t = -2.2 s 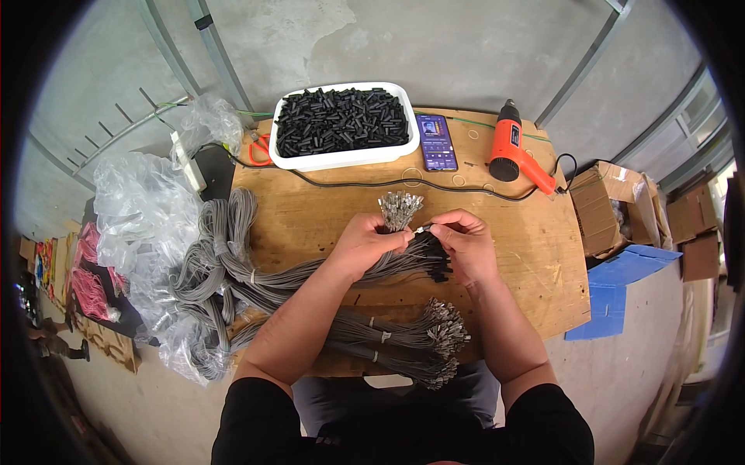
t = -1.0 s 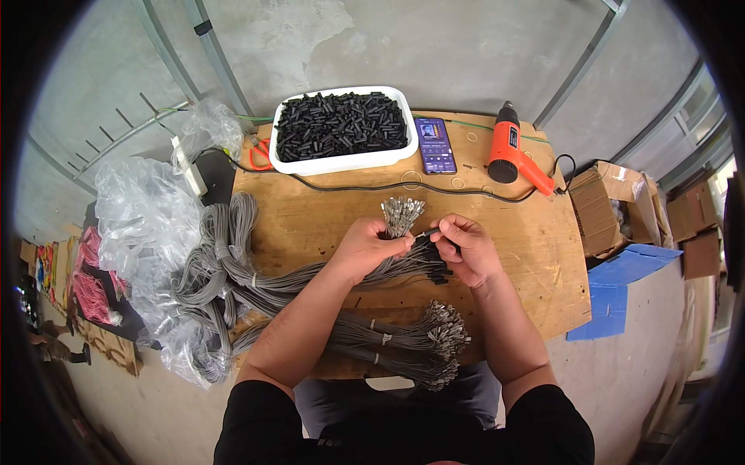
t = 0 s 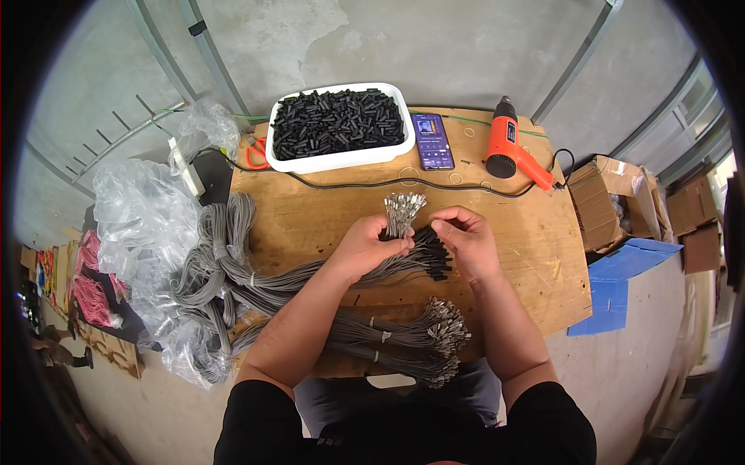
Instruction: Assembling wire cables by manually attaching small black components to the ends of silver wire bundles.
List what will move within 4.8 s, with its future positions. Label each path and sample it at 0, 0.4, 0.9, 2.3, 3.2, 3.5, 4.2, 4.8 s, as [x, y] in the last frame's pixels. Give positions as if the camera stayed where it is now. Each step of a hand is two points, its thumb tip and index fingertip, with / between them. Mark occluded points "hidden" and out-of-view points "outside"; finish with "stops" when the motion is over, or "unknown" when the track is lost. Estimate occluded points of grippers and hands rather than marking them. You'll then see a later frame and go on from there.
small black sleeve: hidden hidden hidden [454, 212] [430, 224] [426, 225] [425, 229] [431, 226]
right hand: [437, 222]/[436, 217] [421, 236]/[419, 228] [422, 235]/[423, 233] [460, 210]/[456, 203] [438, 222]/[434, 217] [432, 227]/[431, 220] [432, 226]/[430, 220] [442, 217]/[435, 218]

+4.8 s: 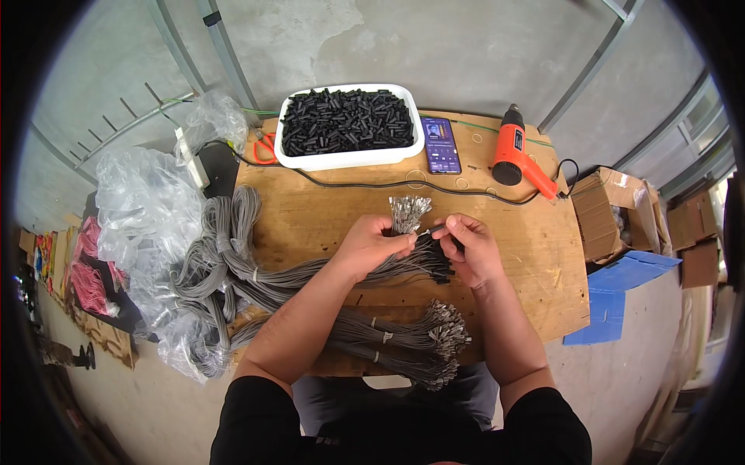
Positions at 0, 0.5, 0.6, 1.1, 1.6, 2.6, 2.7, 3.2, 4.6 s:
small black sleeve: hidden hidden hidden hidden hidden [461, 217] [463, 214] hidden [430, 226]
right hand: [447, 221]/[441, 221] [444, 222]/[437, 228] [442, 224]/[436, 229] [450, 220]/[446, 220] [429, 236]/[426, 232] [469, 210]/[464, 206] [470, 208]/[464, 206] [466, 210]/[456, 210] [436, 230]/[434, 221]

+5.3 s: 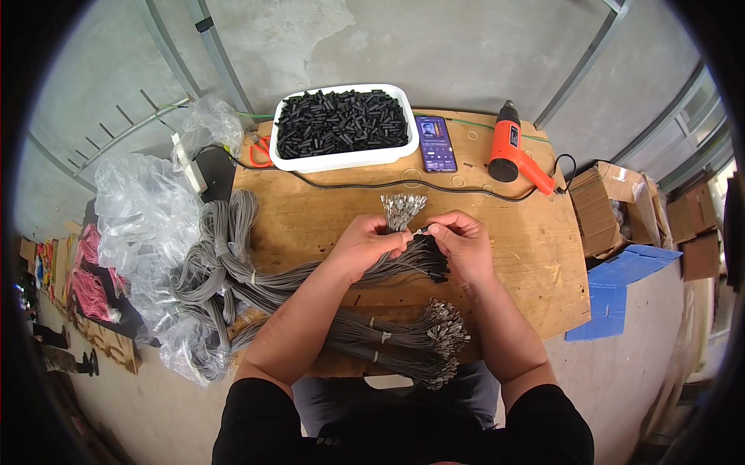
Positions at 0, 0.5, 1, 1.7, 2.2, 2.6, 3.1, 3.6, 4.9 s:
right hand: [433, 227]/[430, 221] [438, 222]/[433, 221] [437, 222]/[430, 226] [435, 224]/[430, 226] [434, 225]/[430, 226] [442, 221]/[439, 220] [428, 229]/[424, 221] [427, 231]/[425, 233] [455, 214]/[452, 207]

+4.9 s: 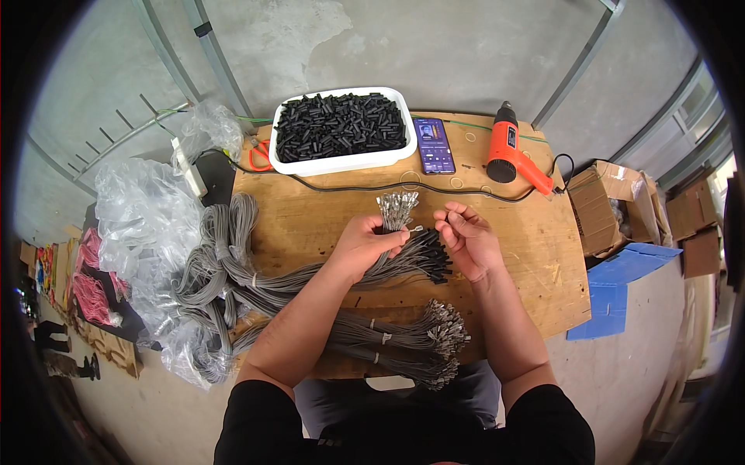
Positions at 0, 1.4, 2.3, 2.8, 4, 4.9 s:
small black sleeve: hidden [462, 217] [431, 222] [425, 224] [429, 225] [422, 233]
right hand: [454, 216]/[450, 208] [466, 211]/[466, 202] [438, 227]/[435, 217] [430, 228]/[429, 218] [440, 219]/[433, 218] [436, 223]/[432, 230]

